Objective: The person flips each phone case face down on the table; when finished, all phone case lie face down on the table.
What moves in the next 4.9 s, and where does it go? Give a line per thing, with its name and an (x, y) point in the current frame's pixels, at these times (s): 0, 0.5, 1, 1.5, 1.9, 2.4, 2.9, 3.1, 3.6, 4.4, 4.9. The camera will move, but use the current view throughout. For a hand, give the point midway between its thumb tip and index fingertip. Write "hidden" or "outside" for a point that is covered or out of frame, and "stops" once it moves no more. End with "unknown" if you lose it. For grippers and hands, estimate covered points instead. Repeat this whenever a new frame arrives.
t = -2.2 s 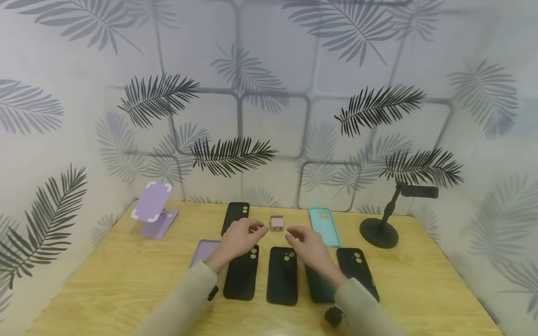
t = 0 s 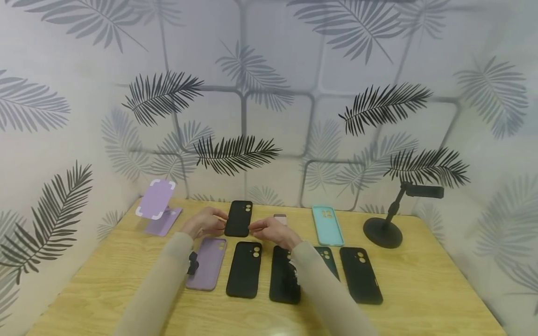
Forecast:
left hand: (231, 218) (231, 217) (232, 214) (237, 208) (240, 207) (246, 208) (247, 210) (247, 210) (242, 215) (234, 216) (233, 216)
right hand: (254, 226) (253, 225) (250, 224) (248, 222) (246, 218) (249, 211) (249, 210) (249, 211) (250, 212) (253, 220) (253, 221)

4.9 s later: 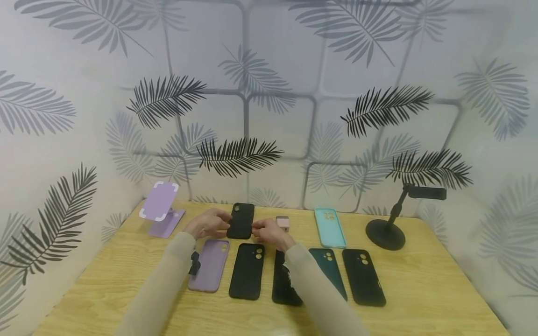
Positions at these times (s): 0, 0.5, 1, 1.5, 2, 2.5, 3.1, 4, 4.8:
left hand: (235, 218) (233, 217) (227, 216) (217, 223) (212, 231) (210, 245) (208, 249) (211, 240) (216, 233)
right hand: (255, 223) (256, 223) (255, 222) (245, 235) (236, 250) (231, 261) (228, 262) (226, 260) (223, 255)

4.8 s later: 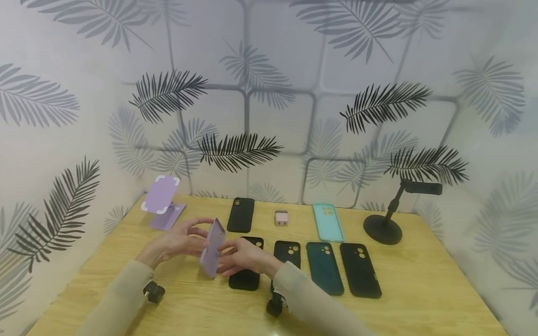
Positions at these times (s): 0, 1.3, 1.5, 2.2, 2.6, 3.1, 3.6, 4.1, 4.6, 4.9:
purple phone case: (213, 248) (214, 253) (214, 252) (211, 254) (210, 256) (208, 256) (208, 264) stops
left hand: (217, 227) (223, 236) (222, 238) (216, 241) (213, 241) (211, 241) (211, 240) (225, 235) (239, 239) (241, 242)
right hand: (223, 248) (223, 238) (226, 237) (228, 241) (227, 246) (225, 251) (230, 248) (250, 247) (262, 250) (264, 254)

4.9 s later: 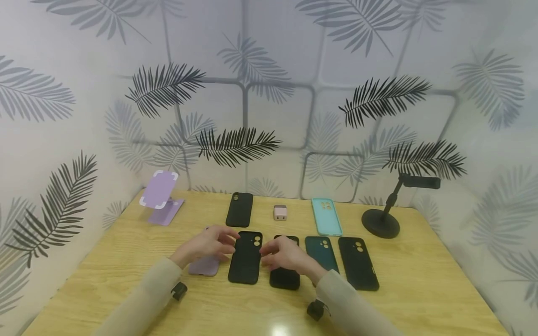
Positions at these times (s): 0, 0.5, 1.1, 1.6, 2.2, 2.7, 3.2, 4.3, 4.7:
left hand: (240, 237) (241, 237) (244, 233) (246, 228) (248, 226) (250, 225) (252, 229) (246, 241) (245, 241)
right hand: (263, 249) (261, 248) (260, 247) (258, 246) (251, 244) (249, 241) (251, 238) (264, 244) (264, 246)

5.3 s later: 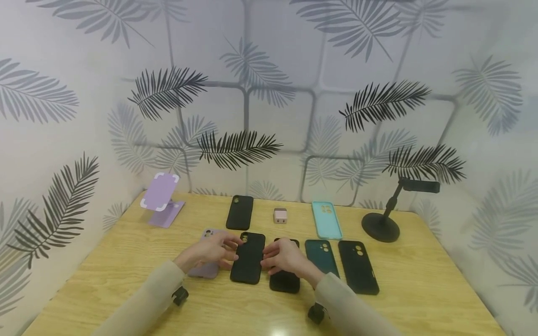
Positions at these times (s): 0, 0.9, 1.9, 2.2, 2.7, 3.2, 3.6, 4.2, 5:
black phone case: (284, 277) (284, 277) (284, 277) (284, 266) (285, 260) (285, 258) (285, 257) (287, 257) (289, 260)
left hand: (244, 243) (262, 237) (276, 246) (277, 244) (276, 234) (279, 233) (283, 230) (288, 236) (283, 244)
right hand: (263, 250) (287, 244) (297, 250) (297, 250) (294, 250) (289, 245) (286, 245) (287, 244) (297, 242)

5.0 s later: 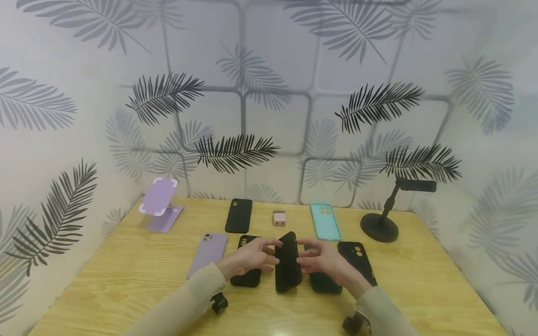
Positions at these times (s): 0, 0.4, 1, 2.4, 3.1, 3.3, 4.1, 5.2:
black phone case: (288, 261) (286, 262) (285, 264) (286, 276) stops
dark teal phone case: (324, 282) (324, 282) (324, 282) (324, 282) (322, 266) (321, 264) (316, 260) (316, 259)
left hand: (282, 246) (281, 246) (279, 246) (302, 247) (308, 249) (307, 245) (309, 241) (316, 243)
right hand: (296, 243) (298, 248) (298, 253) (329, 253) (328, 255) (327, 255) (318, 249) (317, 246)

